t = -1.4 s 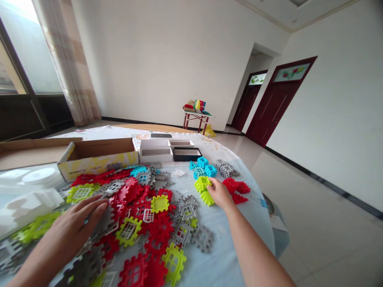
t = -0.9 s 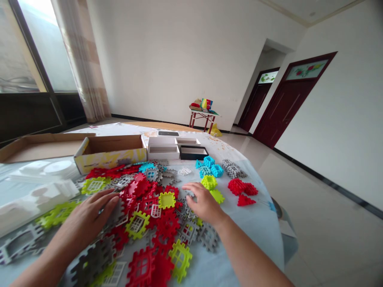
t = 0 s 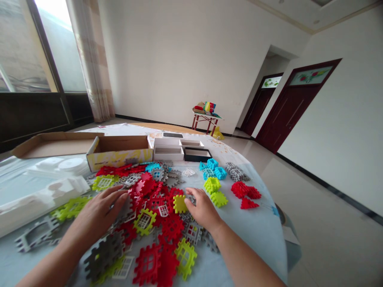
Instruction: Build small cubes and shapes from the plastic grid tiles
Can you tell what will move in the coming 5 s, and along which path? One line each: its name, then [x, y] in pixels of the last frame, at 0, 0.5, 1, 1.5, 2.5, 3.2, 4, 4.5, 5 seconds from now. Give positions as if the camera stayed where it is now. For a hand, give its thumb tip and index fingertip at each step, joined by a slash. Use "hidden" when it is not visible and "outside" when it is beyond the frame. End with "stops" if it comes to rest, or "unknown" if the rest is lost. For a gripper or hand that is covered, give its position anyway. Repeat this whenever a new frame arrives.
small lime green square tile: [180, 204] [181, 202] [181, 202] [186, 203] [221, 196] stops
small red window tile: [176, 194] [176, 194] [176, 194] [176, 194] [176, 194] [175, 192] [183, 184] [254, 183] [254, 186]
right hand: [187, 200]/[185, 190] [180, 211]/[180, 192] [182, 211]/[178, 201] [192, 211]/[186, 193] [218, 196]/[218, 185] [179, 199]/[172, 193] [187, 193]/[187, 179] [252, 185]/[256, 181] [241, 180]/[242, 174]

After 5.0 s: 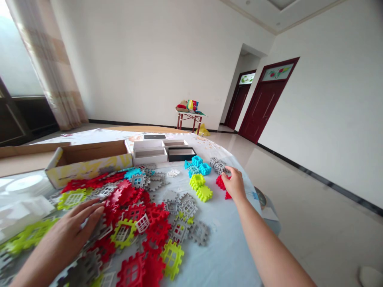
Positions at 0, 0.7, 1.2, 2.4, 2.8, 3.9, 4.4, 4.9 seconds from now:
small solid red square tile: hidden [123, 198] [123, 197] [154, 225] [177, 190] [234, 181] stops
right hand: [223, 174]/[224, 168] [159, 221]/[147, 215] [125, 200]/[126, 187] [149, 242]/[157, 220] [180, 200]/[180, 183] [240, 181]/[241, 179] [237, 180]/[235, 178] [237, 179]/[234, 180]

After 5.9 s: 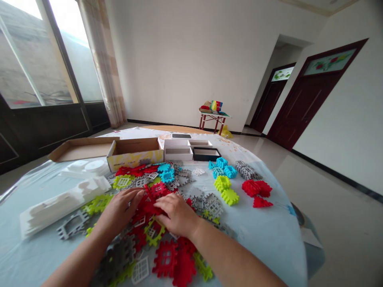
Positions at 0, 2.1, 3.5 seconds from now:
right hand: [154, 220]/[151, 207] [247, 175]/[246, 170] [206, 205]/[202, 199]

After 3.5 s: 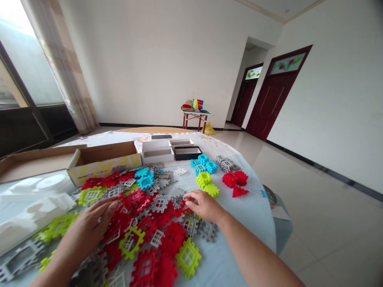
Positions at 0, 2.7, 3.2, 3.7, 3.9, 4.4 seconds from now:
red triangle tile: [181, 207] [241, 189] stops
right hand: [187, 205]/[183, 199] [251, 189]/[246, 183] [250, 192]/[243, 188] [246, 188]/[241, 182] [218, 189]/[214, 185] [174, 249]/[175, 227]

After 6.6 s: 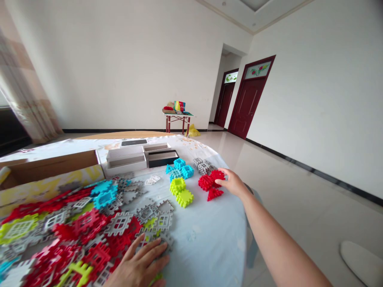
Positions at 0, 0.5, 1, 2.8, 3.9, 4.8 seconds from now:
large red window tile: [218, 177] [215, 182] [223, 201] [221, 206] stops
large solid red tile: hidden hidden hidden outside [136, 233] [150, 233]
red open frame tile: hidden hidden hidden outside [126, 275] [126, 275]
left hand: [162, 284]/[172, 260] [162, 281]/[173, 262] [160, 283]/[172, 263] outside [56, 259]/[69, 245] [58, 253]/[69, 239]
right hand: [217, 180]/[217, 169] [216, 190]/[214, 174] [226, 211]/[220, 192] outside [132, 247]/[139, 219] [146, 251]/[152, 217]

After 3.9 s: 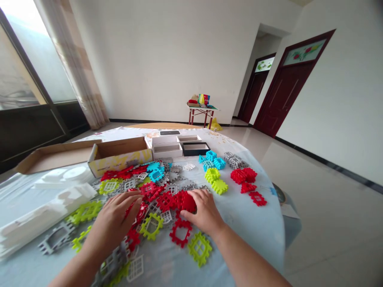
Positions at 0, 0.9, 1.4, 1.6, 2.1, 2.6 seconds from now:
large solid red tile: [187, 203] [196, 205] [254, 190] [258, 195] stops
right hand: [183, 212]/[186, 193] [193, 218]/[195, 194] [254, 197]/[255, 182] [259, 198]/[262, 185] [212, 189]/[210, 180] [207, 202]/[197, 192]

